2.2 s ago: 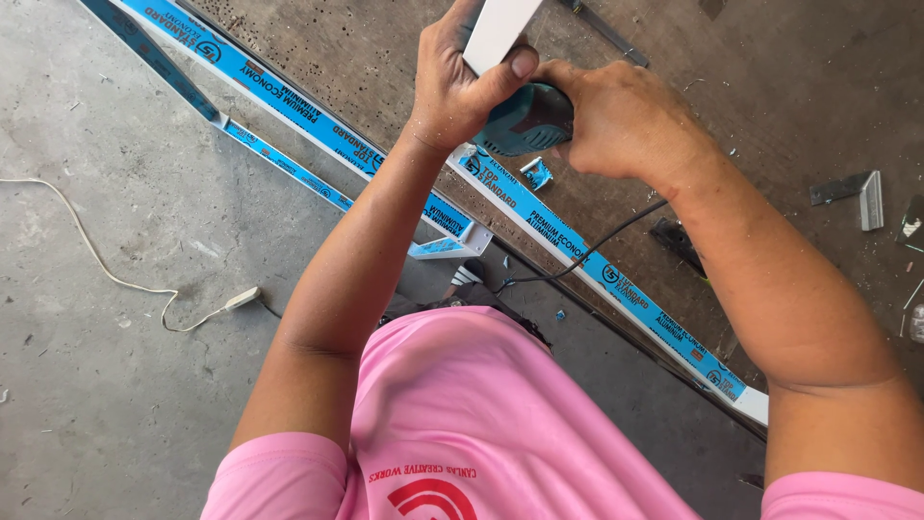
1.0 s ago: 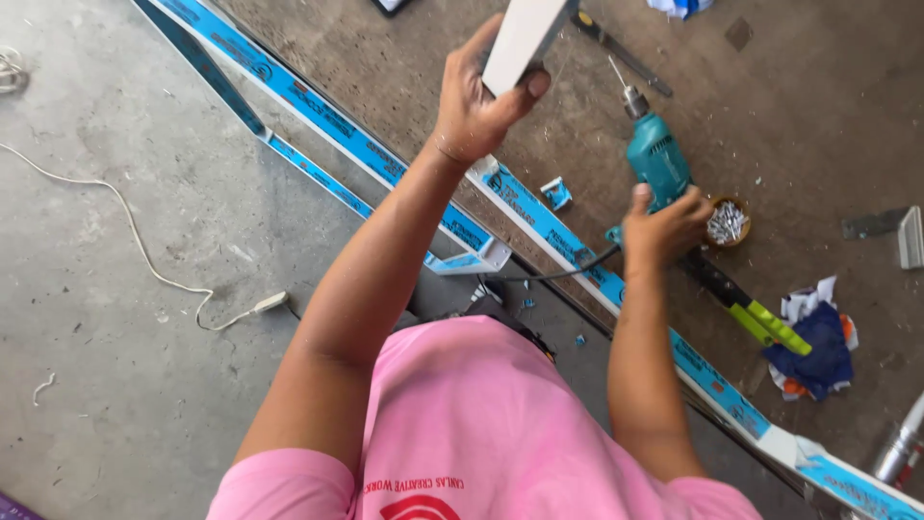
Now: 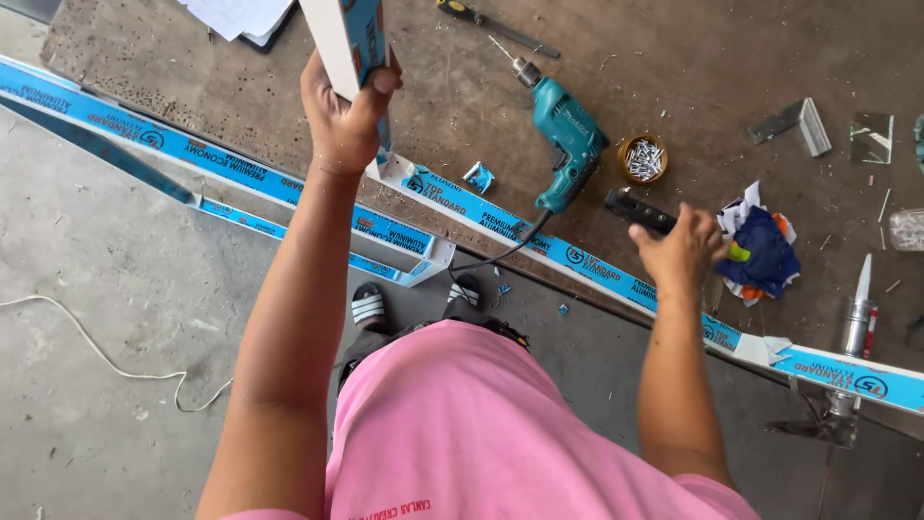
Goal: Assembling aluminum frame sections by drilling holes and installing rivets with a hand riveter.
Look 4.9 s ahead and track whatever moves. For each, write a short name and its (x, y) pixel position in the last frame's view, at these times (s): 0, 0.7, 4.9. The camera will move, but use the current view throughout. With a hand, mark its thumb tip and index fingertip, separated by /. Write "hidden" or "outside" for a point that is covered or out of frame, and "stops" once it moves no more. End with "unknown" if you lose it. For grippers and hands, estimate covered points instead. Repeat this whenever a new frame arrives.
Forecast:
hand riveter with green grips: (671, 228) (470, 277) (409, 239)
bent aluminum frame section with blue film: (354, 51) (362, 65) (363, 88)
left hand: (392, 72)/(393, 77) (392, 69)/(382, 61) (398, 72)/(380, 79)
right hand: (628, 223)/(673, 204) (540, 249)/(511, 204) (394, 220)/(420, 241)

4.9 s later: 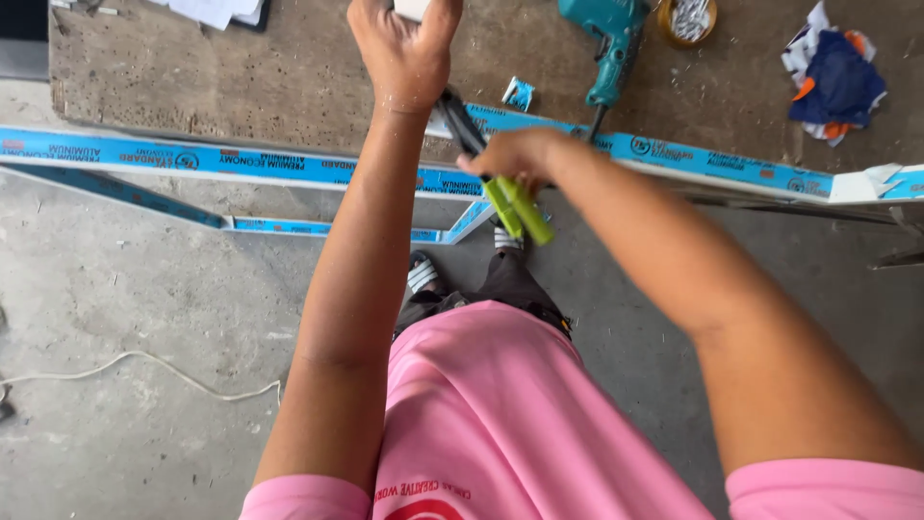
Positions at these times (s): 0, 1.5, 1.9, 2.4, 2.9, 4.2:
hand riveter with green grips: (491, 170) (720, 83) (701, 87) (696, 86) (696, 86) outside
bent aluminum frame section with blue film: (411, 9) (379, 9) (392, 16) (390, 34) (379, 18) (398, 15)
left hand: outside (393, 1)/outside (396, 2)/outside (385, 17)/outside (382, 7)/outside outside
right hand: (453, 164)/(482, 180) (682, 97)/(691, 75) (684, 74)/(685, 62) (666, 38)/(654, 28) (696, 24)/(694, 7) outside

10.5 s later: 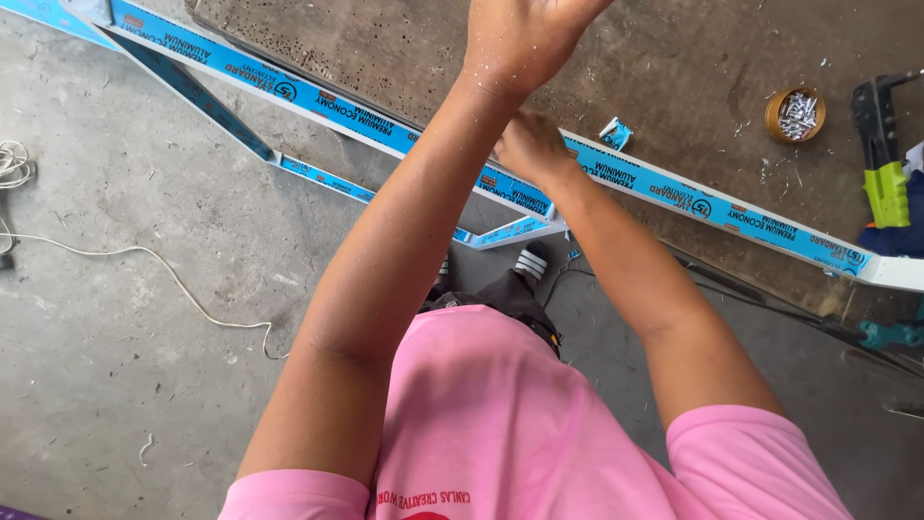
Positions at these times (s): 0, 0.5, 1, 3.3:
teal electric drill: (895, 335) (895, 335) (895, 335) (617, 53)
bent aluminum frame section with blue film: hidden hidden (483, 0) (532, 64)
right hand: (503, 137)/(503, 131) (506, 130)/(506, 118) (672, 181)/(674, 180) (621, 84)/(619, 27)

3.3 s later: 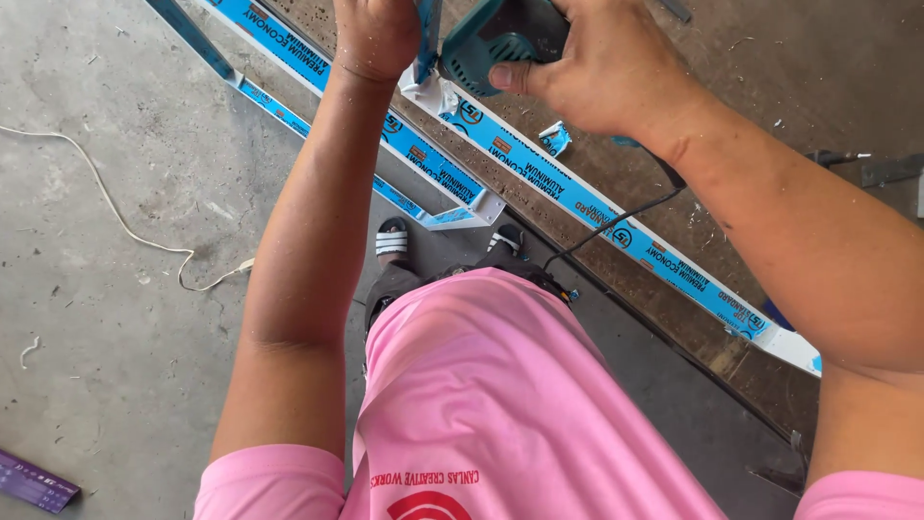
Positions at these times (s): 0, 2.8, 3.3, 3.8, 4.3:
teal electric drill: (498, 46) (485, 38) (491, 53) (505, 65) (504, 75)
bent aluminum frame section with blue film: (426, 36) hidden outside outside outside
right hand: (499, 84)/(508, 19) (551, 62)/(515, 23) (552, 86)/(508, 14) (562, 101)/(530, 36) (569, 112)/(525, 48)

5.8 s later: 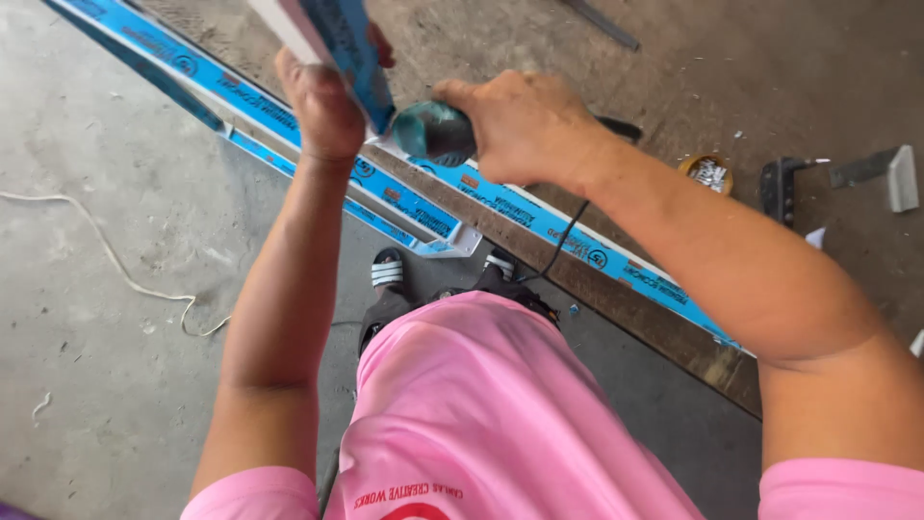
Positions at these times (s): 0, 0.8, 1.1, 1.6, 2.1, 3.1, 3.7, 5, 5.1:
teal electric drill: (433, 133) (418, 99) (591, 60) (596, 134) stops
hand riveter with green grips: (780, 192) (780, 192) (780, 192) (780, 192) (800, 218) (681, 299) (716, 339) (443, 275) (418, 248)
bent aluminum frame section with blue film: (338, 43) (332, 41) (336, 34) (301, 1) (335, 33) (322, 18) (337, 23) (335, 47) (336, 56)
silver blind rivet: (822, 160) (822, 160) (822, 160) (822, 160) (864, 132) (728, 171) (794, 225) (460, 123) (422, 132)
left hand: (310, 79)/(376, 48) (308, 76)/(376, 47) (320, 73)/(379, 36) (292, 50)/(355, 33) (309, 66)/(367, 38) (314, 66)/(366, 35) (313, 56)/(379, 33) (317, 75)/(366, 37) (315, 73)/(367, 40)
right hand: (484, 144)/(433, 85) (464, 132)/(458, 100) (608, 89)/(628, 67) (706, 183)/(752, 182) (773, 222)/(797, 229) (611, 264)/(595, 224) (674, 339)/(642, 301) (482, 242)/(472, 213) (451, 223)/(451, 217)

